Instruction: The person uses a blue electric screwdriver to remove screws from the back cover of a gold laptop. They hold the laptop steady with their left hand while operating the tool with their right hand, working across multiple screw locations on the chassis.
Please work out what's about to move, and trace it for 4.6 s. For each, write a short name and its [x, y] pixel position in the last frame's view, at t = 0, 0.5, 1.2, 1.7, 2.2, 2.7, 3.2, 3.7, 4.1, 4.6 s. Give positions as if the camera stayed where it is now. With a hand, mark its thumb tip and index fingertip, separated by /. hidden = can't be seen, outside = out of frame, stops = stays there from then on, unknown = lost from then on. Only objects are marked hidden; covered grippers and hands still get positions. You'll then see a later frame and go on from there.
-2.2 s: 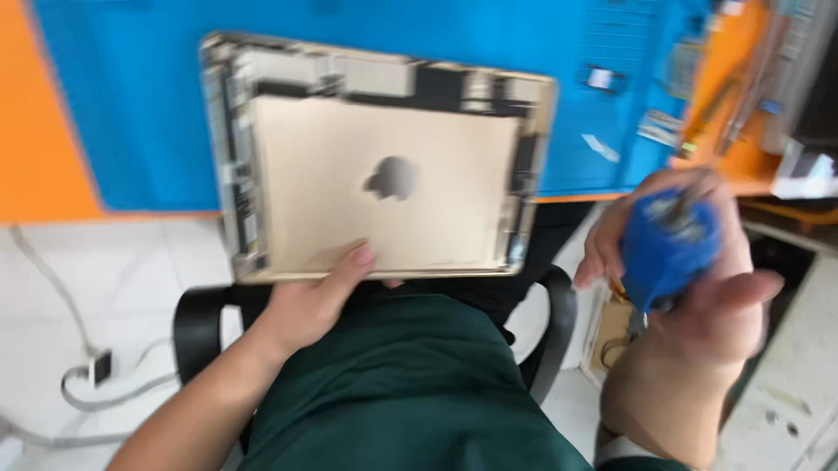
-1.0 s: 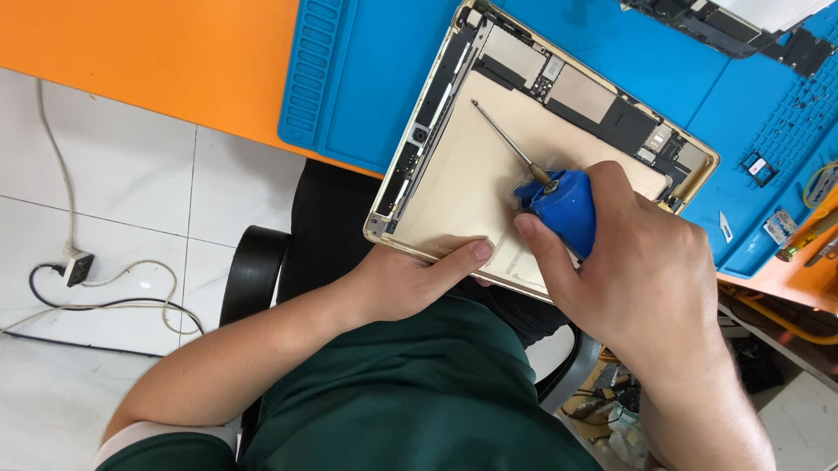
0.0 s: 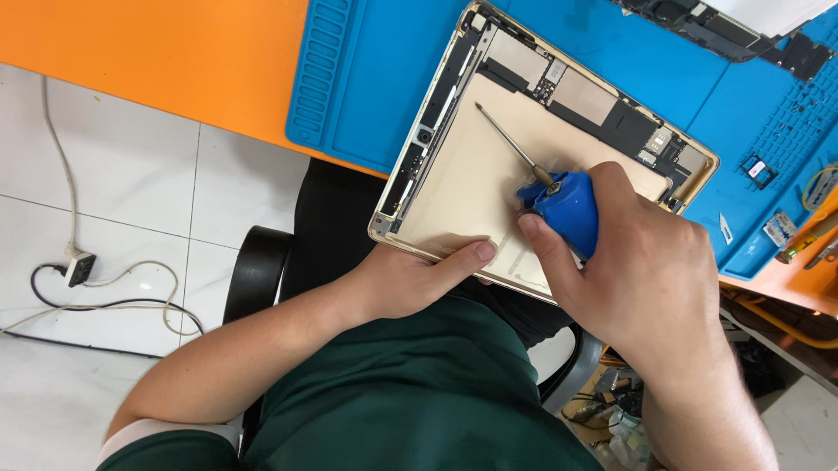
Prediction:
blue electric screwdriver: [567, 211] [569, 210] [564, 208] [563, 214] [562, 219] [565, 217] [566, 219] [563, 221] [561, 224] [555, 227]
left hand: [490, 258]/[514, 224] [492, 258]/[514, 227] [493, 259]/[515, 235] [491, 265]/[510, 241] [495, 270]/[513, 231] [496, 273]/[514, 230] [495, 272]/[518, 240] [497, 272]/[515, 236] [498, 274]/[515, 237] [499, 272]/[517, 244]
right hand: [524, 230]/[586, 208] [527, 228]/[588, 209] [519, 232]/[583, 198] [519, 239]/[581, 204] [516, 247]/[570, 191] [520, 243]/[581, 204] [524, 241]/[585, 215] [521, 250]/[574, 196] [521, 255]/[560, 180] [521, 265]/[554, 183]

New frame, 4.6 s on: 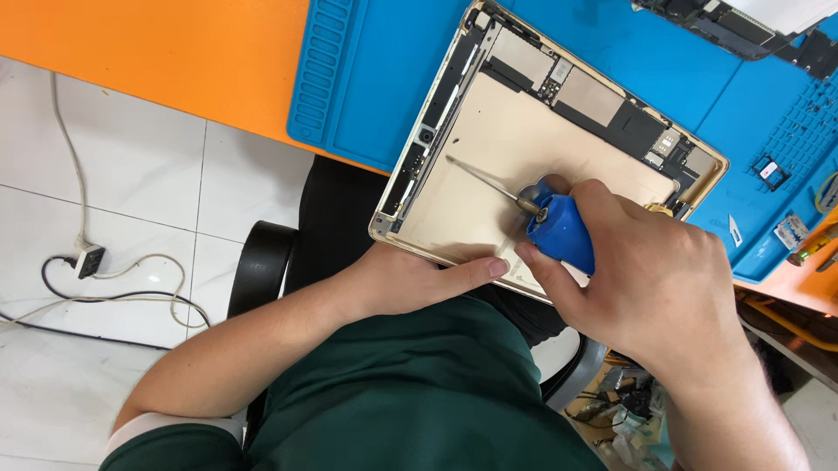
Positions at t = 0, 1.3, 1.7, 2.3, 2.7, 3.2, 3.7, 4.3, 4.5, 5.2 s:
gold tablet back housing: [543, 165] [544, 166] [545, 166] [545, 165] [541, 159] [553, 149] [553, 149] [553, 149] [553, 149] [546, 141]
blue electric screwdriver: [559, 228] [554, 241] [552, 241] [552, 239] [583, 242] [529, 423] [450, 460] [572, 214] [571, 192] [565, 197]
left hand: [501, 273]/[519, 244] [503, 278]/[525, 255] [502, 279]/[524, 251] [502, 279]/[521, 230] [500, 277]/[520, 230] [445, 436]/[484, 336] outside [243, 210]/[208, 174] [307, 202]/[311, 204] [375, 221]/[382, 182]
right hand: [523, 265]/[559, 183] [519, 281]/[560, 220] [521, 275]/[553, 192] [521, 275]/[554, 191] [544, 282]/[573, 227] outside/[478, 393] outside/[387, 399] [520, 234]/[595, 209] [524, 207]/[598, 189] [520, 216]/[586, 192]

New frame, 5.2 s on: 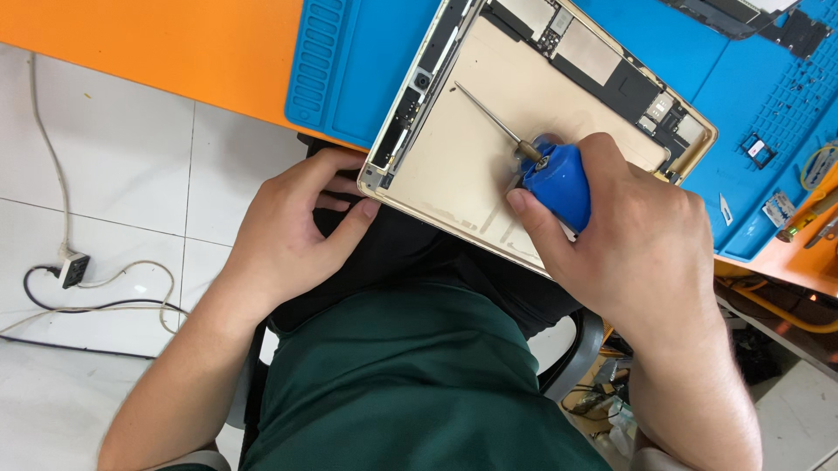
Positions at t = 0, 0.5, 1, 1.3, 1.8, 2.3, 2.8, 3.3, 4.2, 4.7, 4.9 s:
gold tablet back housing: [537, 128] [537, 126] [537, 126] [537, 126] [537, 126] [537, 126] [540, 137] [540, 151] [543, 130] stops
blue electric screwdriver: [558, 183] [559, 181] [559, 183] [559, 183] [553, 180] [573, 179] [581, 182] [584, 179] [592, 175] stops
left hand: [369, 212]/[376, 173] [307, 157]/[311, 161] [321, 147]/[331, 150] [322, 144]/[332, 147] [329, 147]/[340, 146] [408, 117]/[406, 123] [415, 64]/[429, 71] [433, 81]/[429, 127] [506, 241]/[494, 84] [511, 216]/[493, 69] [500, 226]/[440, 179]
right hand: [513, 204]/[577, 178] [513, 204]/[580, 175] [514, 206]/[577, 175] [514, 207]/[579, 179] [508, 204]/[574, 172] [526, 204]/[586, 169] [545, 203]/[589, 170] [548, 195]/[593, 173] [541, 194]/[589, 171] stops

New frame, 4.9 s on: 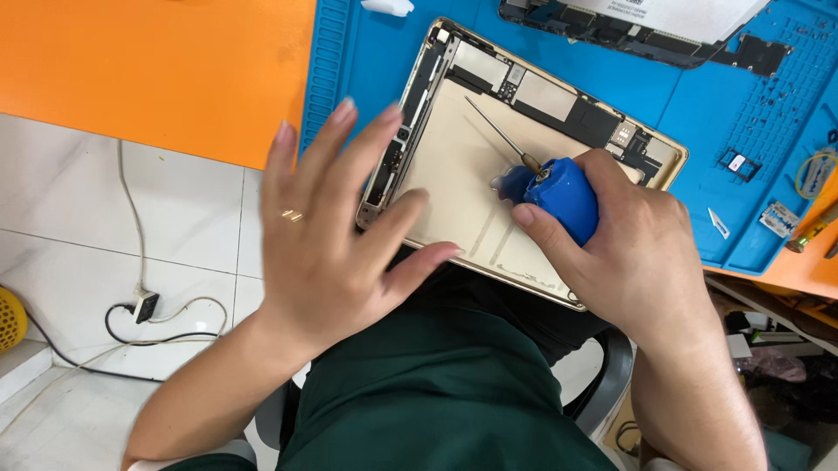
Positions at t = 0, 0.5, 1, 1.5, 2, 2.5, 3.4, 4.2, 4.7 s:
blue electric screwdriver: [564, 196] [553, 201] [552, 199] [548, 199] [555, 197] [539, 218] [530, 231] [523, 241] [521, 247]
left hand: [465, 251]/[416, 214] [469, 283]/[442, 146] [470, 273]/[443, 142] [491, 281]/[445, 151] [483, 287]/[482, 174] [307, 226]/[328, 246] [350, 209]/[376, 250] [349, 210]/[376, 243] [351, 210]/[352, 259]
right hand: [518, 220]/[569, 196] [507, 225]/[561, 192] [508, 222]/[565, 196] [506, 222]/[564, 198] [511, 220]/[564, 196] [502, 250]/[550, 203] [499, 264]/[525, 182] [497, 275]/[518, 198] [492, 281]/[532, 230]

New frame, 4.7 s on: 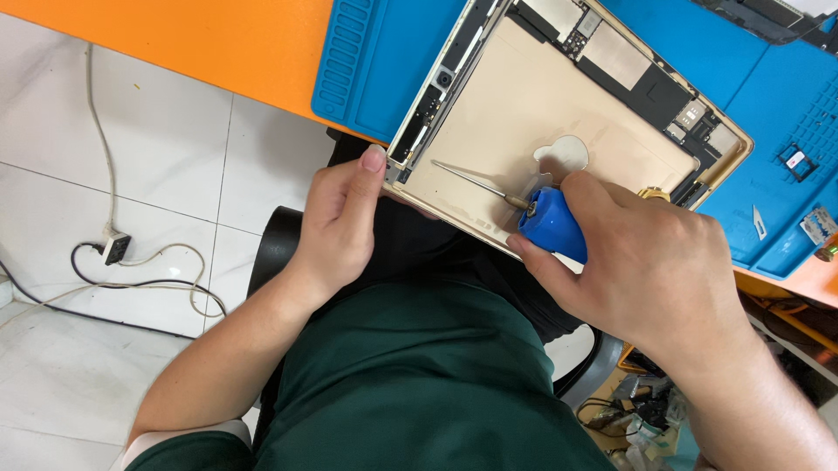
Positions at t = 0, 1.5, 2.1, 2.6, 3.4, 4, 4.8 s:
blue electric screwdriver: [553, 224] [542, 230] [542, 230] [540, 232] [538, 235] [538, 237] [582, 222]
left hand: [376, 161]/[368, 218] [375, 161]/[434, 175] [375, 162]/[434, 175] [376, 161]/[435, 175] [375, 161]/[433, 175] [374, 161]/[432, 172] [397, 168]/[397, 178]
right hand: [515, 257]/[567, 206] [506, 261]/[563, 225] [508, 260]/[560, 222] [505, 263]/[564, 229] [502, 267]/[556, 225] [501, 272]/[556, 226] [541, 258]/[582, 217]

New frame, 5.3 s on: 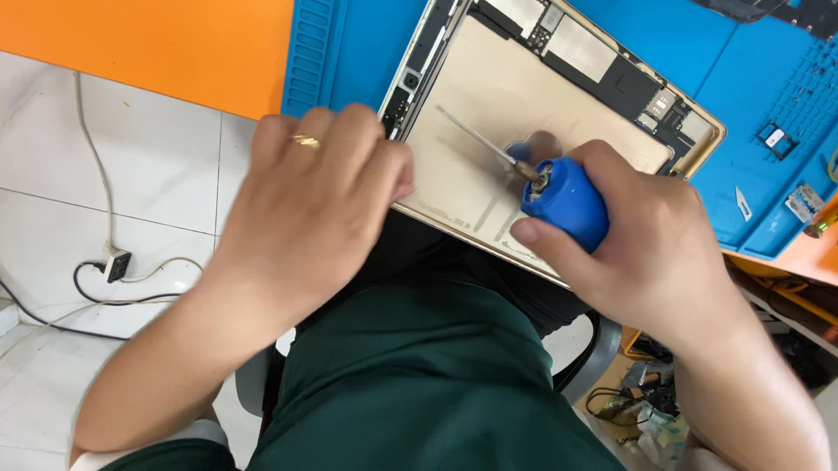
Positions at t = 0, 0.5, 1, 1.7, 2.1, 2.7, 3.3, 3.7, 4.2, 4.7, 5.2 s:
gold tablet back housing: [542, 128] [542, 128] [534, 122] [534, 123] [535, 123] [535, 122] [561, 157] [561, 157] [561, 157] [546, 150] [538, 150]
blue electric screwdriver: [567, 201] [540, 203] [541, 205] [540, 207] [545, 210] [544, 213] [588, 374] [593, 404] [618, 324] [585, 242] [583, 242]
left hand: [374, 167]/[377, 198] [332, 217]/[326, 194] [363, 200]/[365, 199] [365, 198]/[366, 198] [363, 196]/[369, 194] [363, 198]/[366, 190] [598, 354]/[598, 357] [616, 411]/[601, 391] [438, 348]/[438, 354] [425, 245]/[436, 234] [423, 231]/[438, 240]
right hand: [518, 238]/[554, 182] [503, 243]/[544, 166] [507, 242]/[537, 152] [505, 246]/[541, 159] [508, 248]/[545, 171] [508, 251]/[557, 200] [536, 400]/[516, 295] [526, 420]/[515, 313] [589, 356]/[605, 293] [547, 249]/[616, 255] [545, 252]/[611, 247]

